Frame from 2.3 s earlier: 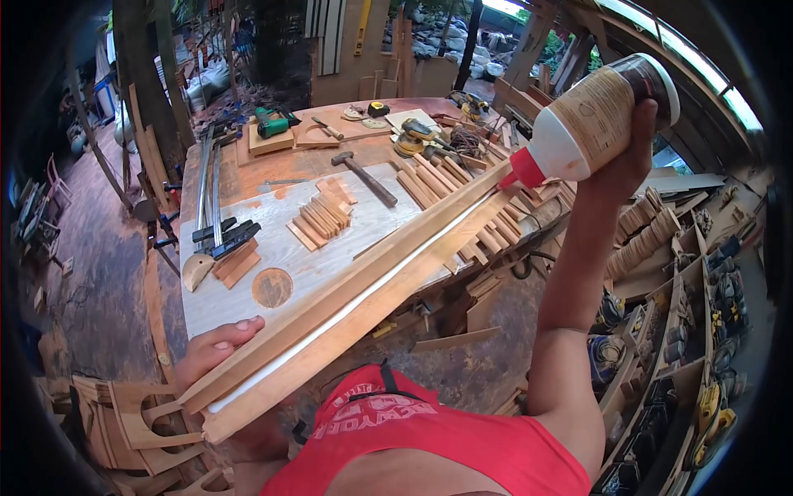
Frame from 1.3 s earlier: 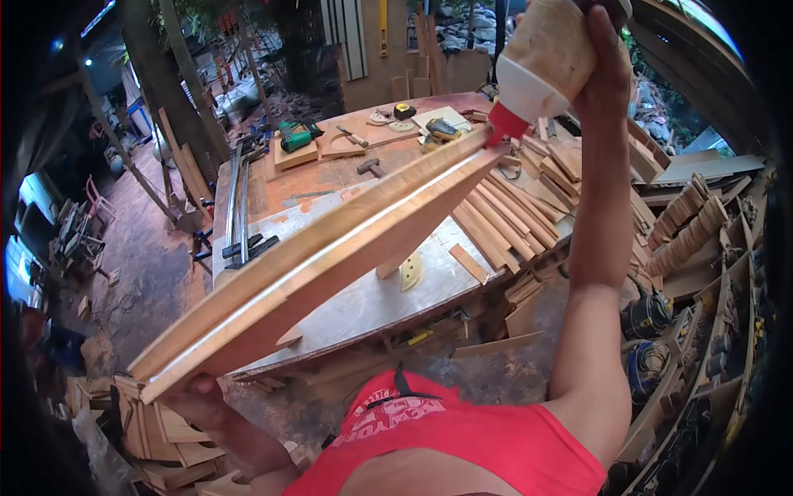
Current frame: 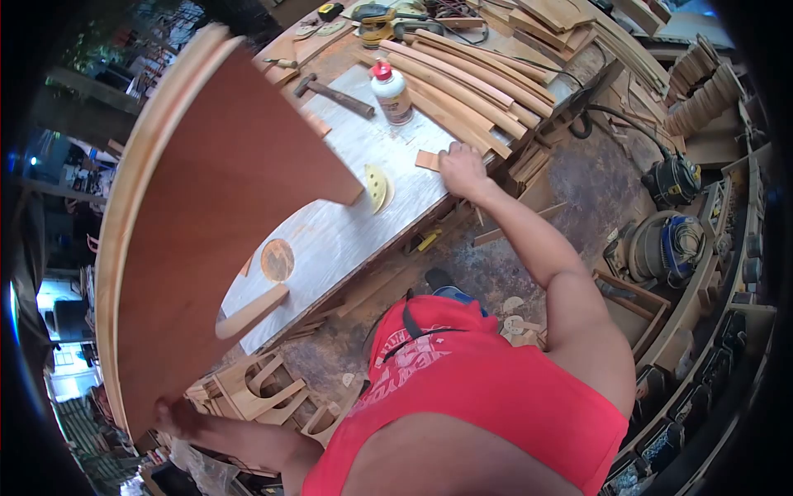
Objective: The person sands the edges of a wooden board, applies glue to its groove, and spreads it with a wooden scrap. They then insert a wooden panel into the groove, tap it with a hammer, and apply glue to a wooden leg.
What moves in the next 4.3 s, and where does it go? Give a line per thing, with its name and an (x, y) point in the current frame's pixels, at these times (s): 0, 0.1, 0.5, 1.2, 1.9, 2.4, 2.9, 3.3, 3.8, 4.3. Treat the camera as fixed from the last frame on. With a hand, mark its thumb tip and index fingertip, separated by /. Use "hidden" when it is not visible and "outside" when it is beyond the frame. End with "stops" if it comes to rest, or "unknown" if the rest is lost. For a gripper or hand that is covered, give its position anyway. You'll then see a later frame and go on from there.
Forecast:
arched wooden board with grooved edge: (204, 205) (229, 206) (272, 388) (306, 404) (321, 397) (321, 406) (289, 430) (265, 436) (252, 431) (242, 430)
wooden scrap glue spreader: (439, 162) (444, 165) (609, 257) (634, 248) (623, 204) (601, 220) (496, 338) (484, 405) (454, 399) (435, 397)
left hand: (156, 403)/(134, 387) (160, 397)/(139, 385) (226, 427)/(220, 409) (271, 427)/(252, 421) (275, 433)/(260, 422) (277, 436)/(261, 427) (291, 437)/(258, 432) (291, 437)/(254, 443) (281, 430)/(237, 435) (276, 433)/(233, 434)
right hand: (447, 172)/(448, 162) (447, 177)/(454, 168) (594, 339)/(588, 280) (574, 400)/(642, 352) (548, 343)/(641, 267) (483, 381)/(598, 330) (308, 475)/outside (290, 491)/outside (269, 482)/outside (256, 484)/outside

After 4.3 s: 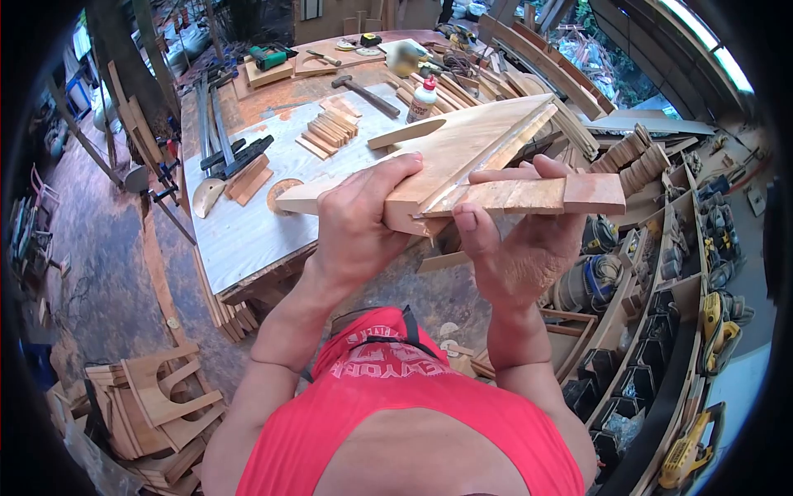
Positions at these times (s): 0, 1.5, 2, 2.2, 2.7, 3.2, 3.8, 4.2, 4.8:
arched wooden board with grooved edge: (444, 149) (455, 139) (451, 146) (448, 144) (452, 137) (447, 142) (437, 131) (432, 129) (441, 148)
wooden scrap glue spreader: (523, 197) (554, 134) (560, 119) (562, 119) (562, 116) (567, 101) (570, 82) (560, 84) (560, 96)
left hand: (424, 205)/(420, 160) (412, 190)/(400, 147) (403, 197)/(394, 155) (394, 197)/(383, 156) (396, 194)/(386, 150) (388, 194)/(376, 152) (384, 190)/(362, 146) (381, 189)/(359, 148) (397, 199)/(378, 158)
right hand: (450, 207)/(539, 154) (491, 139)/(555, 109) (512, 123)/(560, 101) (521, 120)/(563, 99) (513, 115)/(564, 97) (533, 101)/(567, 88) (547, 84)/(572, 78) (537, 86)/(567, 79) (528, 108)/(560, 84)

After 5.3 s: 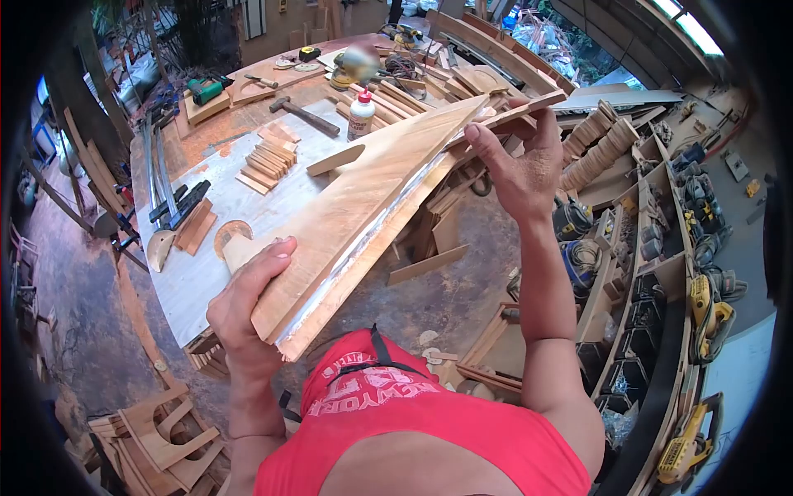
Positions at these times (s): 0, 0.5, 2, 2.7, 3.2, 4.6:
arched wooden board with grooved edge: (359, 205) (355, 212) (353, 171) (327, 161) (343, 177) (306, 219)
wooden scrap glue spreader: (508, 115) (482, 193) (515, 85) (502, 72) (516, 77) (399, 245)
left hand: (296, 287)/(284, 257) (315, 294)/(288, 259) (279, 270)/(243, 234) (262, 259)/(227, 222) (282, 268)/(245, 227) (299, 287)/(267, 244)
right hand: (466, 131)/(509, 104) (425, 208)/(479, 156) (480, 91)/(511, 78) (488, 72)/(508, 68) (488, 80)/(517, 68) (336, 266)/(402, 194)

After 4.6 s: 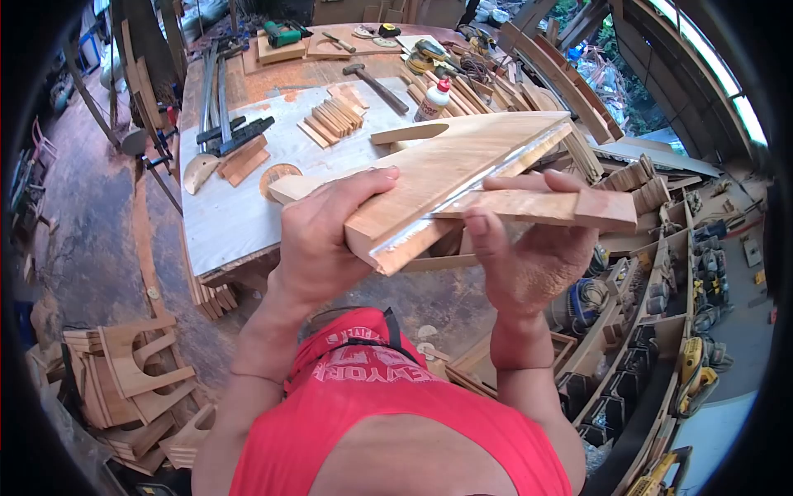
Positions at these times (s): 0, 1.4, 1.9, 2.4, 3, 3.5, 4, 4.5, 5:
arched wooden board with grooved edge: (434, 167) (469, 185) (473, 184) (464, 156) (417, 124) (428, 123) (422, 127) (417, 127) (411, 125)
wooden scrap glue spreader: (535, 207) (600, 170) (606, 161) (604, 132) (570, 89) (611, 98) (541, 91) (535, 89) (526, 84)
left hand: (397, 230)/(393, 177) (395, 250)/(391, 214) (395, 241)/(389, 216) (379, 204)/(367, 169) (357, 179)/(333, 128) (360, 182)/(340, 128) (367, 181)/(355, 131) (365, 178)/(351, 127) (364, 173)/(350, 122)
right hand: (469, 212)/(549, 170) (569, 163)/(602, 159) (583, 155)/(605, 153) (580, 123)/(605, 123) (531, 92)/(567, 89) (572, 113)/(605, 79) (563, 109)/(554, 70) (561, 102)/(547, 73) (549, 100)/(533, 64)

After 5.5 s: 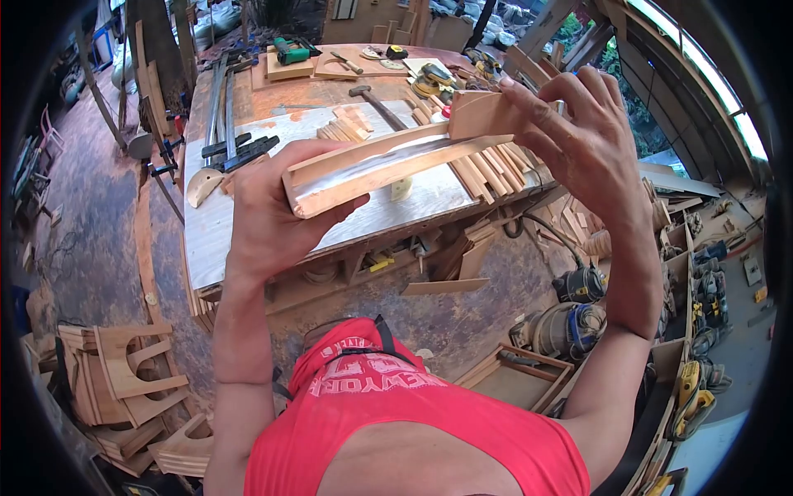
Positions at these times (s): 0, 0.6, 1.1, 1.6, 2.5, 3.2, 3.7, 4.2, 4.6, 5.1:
arched wooden board with grooved edge: (390, 161) (374, 167) (410, 121) (353, 59) (296, 64) (294, 51) (286, 55) (340, 63) (339, 44) (355, 36)
wooden scrap glue spreader: (493, 114) (442, 118) (574, 207) (457, 202) (457, 204) (447, 211) stops
small rectangular wooden panel: (325, 153) (325, 153) (325, 153) (325, 153) (325, 153) (325, 153) (325, 153) (325, 153) (366, 119) (516, 28)
left hand: (362, 199)/(344, 152) (358, 195)/(343, 145) (342, 160)/(324, 114) (245, 69)/(236, 47) (154, 91)/(150, 77) (157, 76)/(155, 67) (174, 61)/(173, 54) (242, 50)/(227, 33) (303, 68)/(283, 41) (309, 65)/(288, 37)
right hand: (524, 130)/(501, 90) (486, 143)/(444, 81) (536, 210)/(578, 186) (458, 217)/(468, 208) (461, 214)/(468, 202) (462, 211)/(455, 201) (460, 214)/(450, 193) (339, 167)/(343, 162) (338, 152)/(339, 152) (530, 48)/(533, 33)

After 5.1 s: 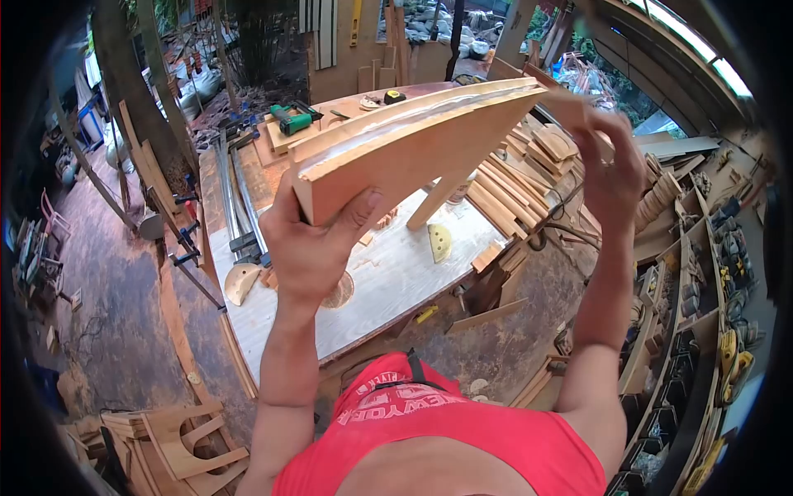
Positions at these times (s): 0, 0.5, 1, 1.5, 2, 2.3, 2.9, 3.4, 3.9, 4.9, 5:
arched wooden board with grooved edge: (421, 151) (393, 145) (389, 142) (382, 139) (383, 142) (385, 139) (363, 141) (338, 143) (341, 147) (303, 162) (305, 156)
small rectangular wooden panel: (567, 109) (443, 70) (394, 77) (351, 78) (354, 85) (355, 77) (313, 85) (312, 77) (306, 80) (291, 79) (290, 77)
left hand: (379, 195)/(338, 156) (357, 172)/(324, 143) (355, 169)/(325, 141) (353, 171)/(320, 144) (354, 166)/(323, 143) (354, 165)/(323, 141) (346, 158)/(297, 121) (311, 142)/(236, 68) (314, 144)/(246, 73) (307, 142)/(240, 72) (308, 139)/(243, 76)
right hand: (580, 128)/(584, 113) (485, 69)/(477, 61) (450, 69)/(437, 59) (414, 64)/(402, 53) (404, 61)/(388, 53) (394, 55)/(372, 46) (368, 68)/(343, 56) (361, 56)/(332, 48) (360, 60)/(332, 51) (327, 56)/(281, 53) (331, 53)/(279, 52)

